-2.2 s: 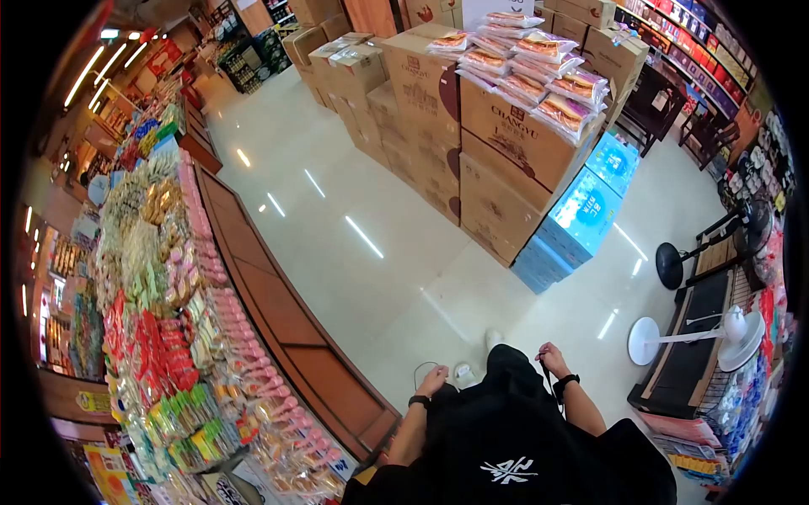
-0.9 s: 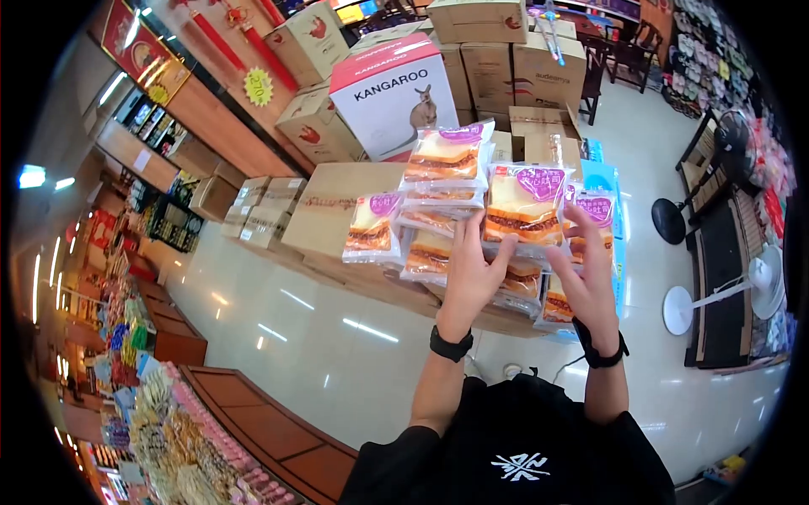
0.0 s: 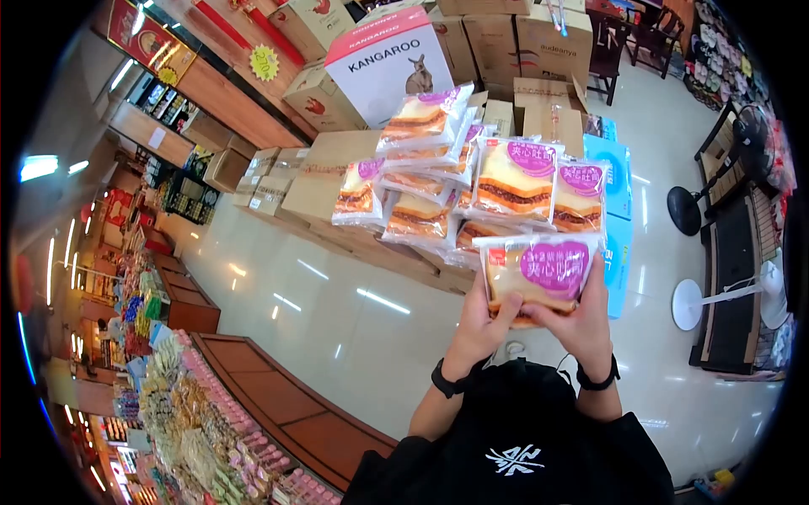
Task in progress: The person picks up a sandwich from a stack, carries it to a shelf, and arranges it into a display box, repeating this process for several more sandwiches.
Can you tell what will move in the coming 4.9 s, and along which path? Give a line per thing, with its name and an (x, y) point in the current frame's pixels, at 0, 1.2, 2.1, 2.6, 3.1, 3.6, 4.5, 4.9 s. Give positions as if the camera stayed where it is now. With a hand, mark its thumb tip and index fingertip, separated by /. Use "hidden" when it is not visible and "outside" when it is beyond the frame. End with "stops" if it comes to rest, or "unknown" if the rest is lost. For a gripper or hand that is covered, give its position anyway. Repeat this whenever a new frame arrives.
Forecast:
wrapped toast sandwich with purple label: (537, 274) (430, 487) outside outside outside outside outside outside
left hand: (518, 292)/(504, 260) outside outside outside outside outside outside outside
right hand: (527, 304)/(585, 235) outside/(416, 489) outside outside outside outside outside outside

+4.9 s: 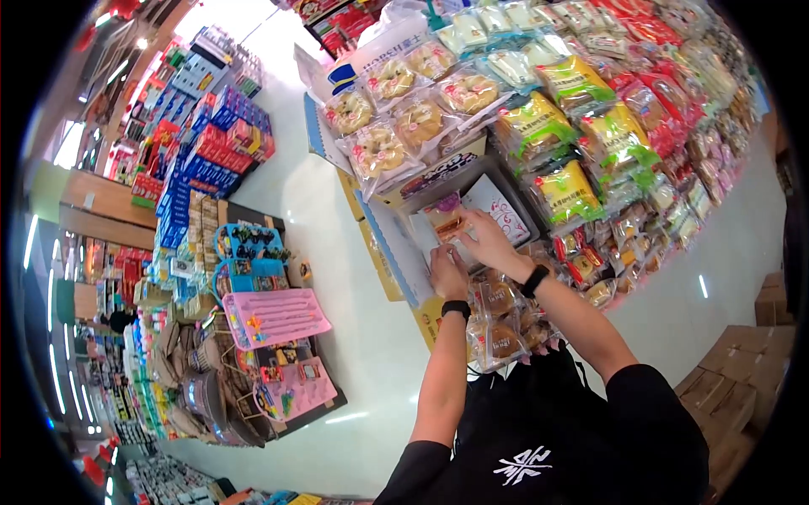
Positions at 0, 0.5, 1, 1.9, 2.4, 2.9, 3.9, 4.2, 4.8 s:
left hand: (454, 252)/(451, 249) (456, 253)/(456, 251) (476, 318)/(470, 318) (550, 424)/(540, 413) (610, 418)/(600, 405) (667, 387)/(661, 386) unknown
right hand: (460, 236)/(461, 213) (570, 373)/(570, 368) (544, 448)/(541, 452) (582, 466)/(579, 464) (564, 479)/(561, 477) (615, 472)/(611, 470) unknown

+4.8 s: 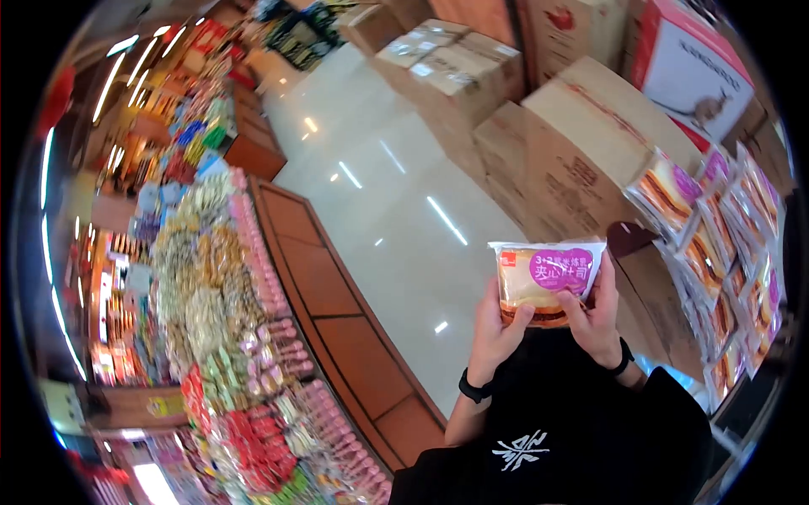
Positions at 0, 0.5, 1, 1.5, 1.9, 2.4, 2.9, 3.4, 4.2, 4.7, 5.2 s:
wrapped toast sandwich with purple label: (546, 283) (420, 374) (394, 434) (380, 458) (359, 484) (349, 504) outside outside stops
left hand: (531, 301)/(513, 273) (422, 386)/(366, 367) (378, 450)/(376, 439) (373, 471)/(367, 469) (356, 495)/(355, 494) outside outside outside outside outside (451, 492)/(452, 488)
right hand: (560, 294)/(591, 240) (428, 383)/(426, 347) (383, 433)/(385, 421) (379, 470)/(374, 449) (361, 498)/(352, 486) outside/(342, 502) outside outside outside outside (528, 392)/(530, 393)

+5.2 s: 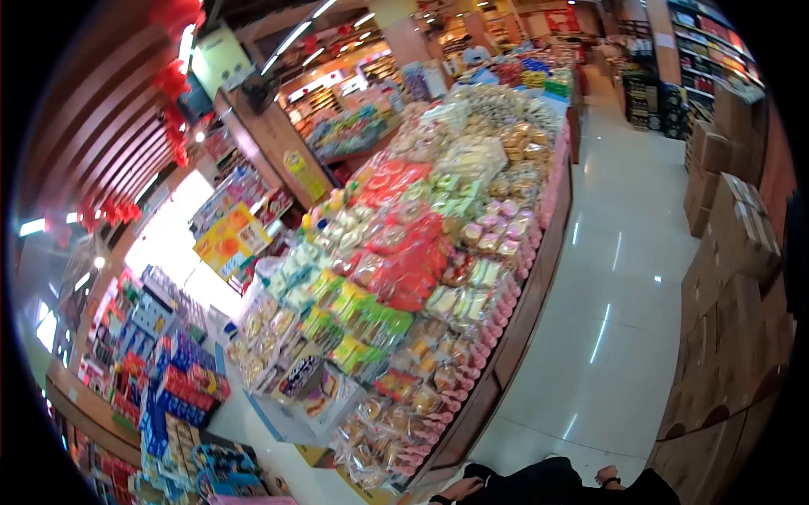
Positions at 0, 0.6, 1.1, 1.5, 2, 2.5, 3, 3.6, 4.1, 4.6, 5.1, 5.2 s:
wrapped toast sandwich with purple label: hidden hidden hidden hidden hidden hidden hidden (763, 359) (749, 380) (727, 404) (702, 435) (697, 438)
left hand: (482, 484)/(484, 482) (532, 444)/(525, 441) (600, 421)/(589, 422) (712, 392)/(711, 391) unknown
right hand: (600, 472)/(598, 474) (587, 487)/(587, 489) (609, 501)/outside (720, 432)/(720, 429) unknown

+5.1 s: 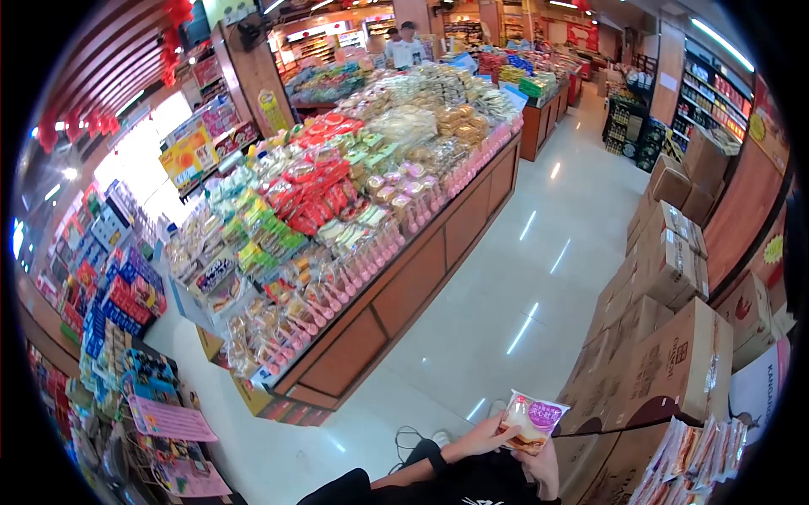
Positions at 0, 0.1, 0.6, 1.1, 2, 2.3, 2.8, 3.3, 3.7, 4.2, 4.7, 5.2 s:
wrapped toast sandwich with purple label: (530, 422) (523, 421) (484, 408) (420, 390) (295, 340) (267, 335) (217, 290) (219, 307) (219, 309) (216, 305) (219, 311) (219, 311)
left hand: (517, 425)/(516, 413) (512, 429)/(508, 413) (474, 427)/(468, 403) (413, 421)/(405, 390) (291, 355)/(284, 344) (270, 352)/(260, 340) (215, 291)/(209, 295) (220, 314)/(209, 311) (224, 314)/(215, 313) (224, 314)/(214, 315) (220, 334)/(211, 327) (254, 362)/(250, 360)
right hand: (511, 452)/(526, 428) (502, 453)/(514, 429) (473, 445)/(486, 416) (432, 420)/(426, 396) (301, 354)/(299, 340) (267, 341)/(268, 329) (220, 299)/(218, 296) (223, 314)/(223, 309) (224, 313)/(230, 311) (221, 308)/(222, 302) (264, 316)/(267, 305) (277, 373)/(288, 353)

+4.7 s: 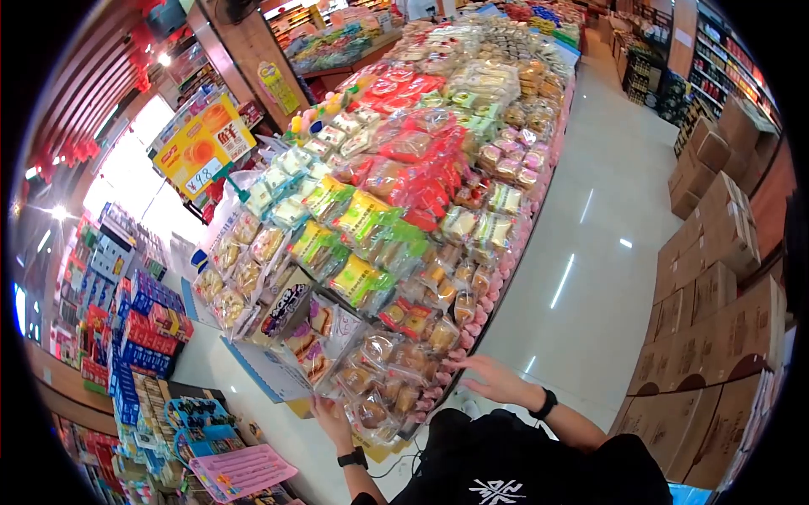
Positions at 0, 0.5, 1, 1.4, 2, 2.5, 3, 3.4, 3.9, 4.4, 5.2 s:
left hand: (338, 402)/(319, 395) (442, 440)/(436, 440) (502, 460)/(503, 448) (500, 453)/(497, 442) (512, 451)/(510, 442) (539, 443)/(539, 433) (545, 427)/(542, 422) (572, 399)/(565, 395) (578, 370)/(569, 370) (587, 366)/(578, 368) (618, 368)/(607, 369)
right hand: (463, 383)/(457, 365) (596, 465)/(603, 437) unknown

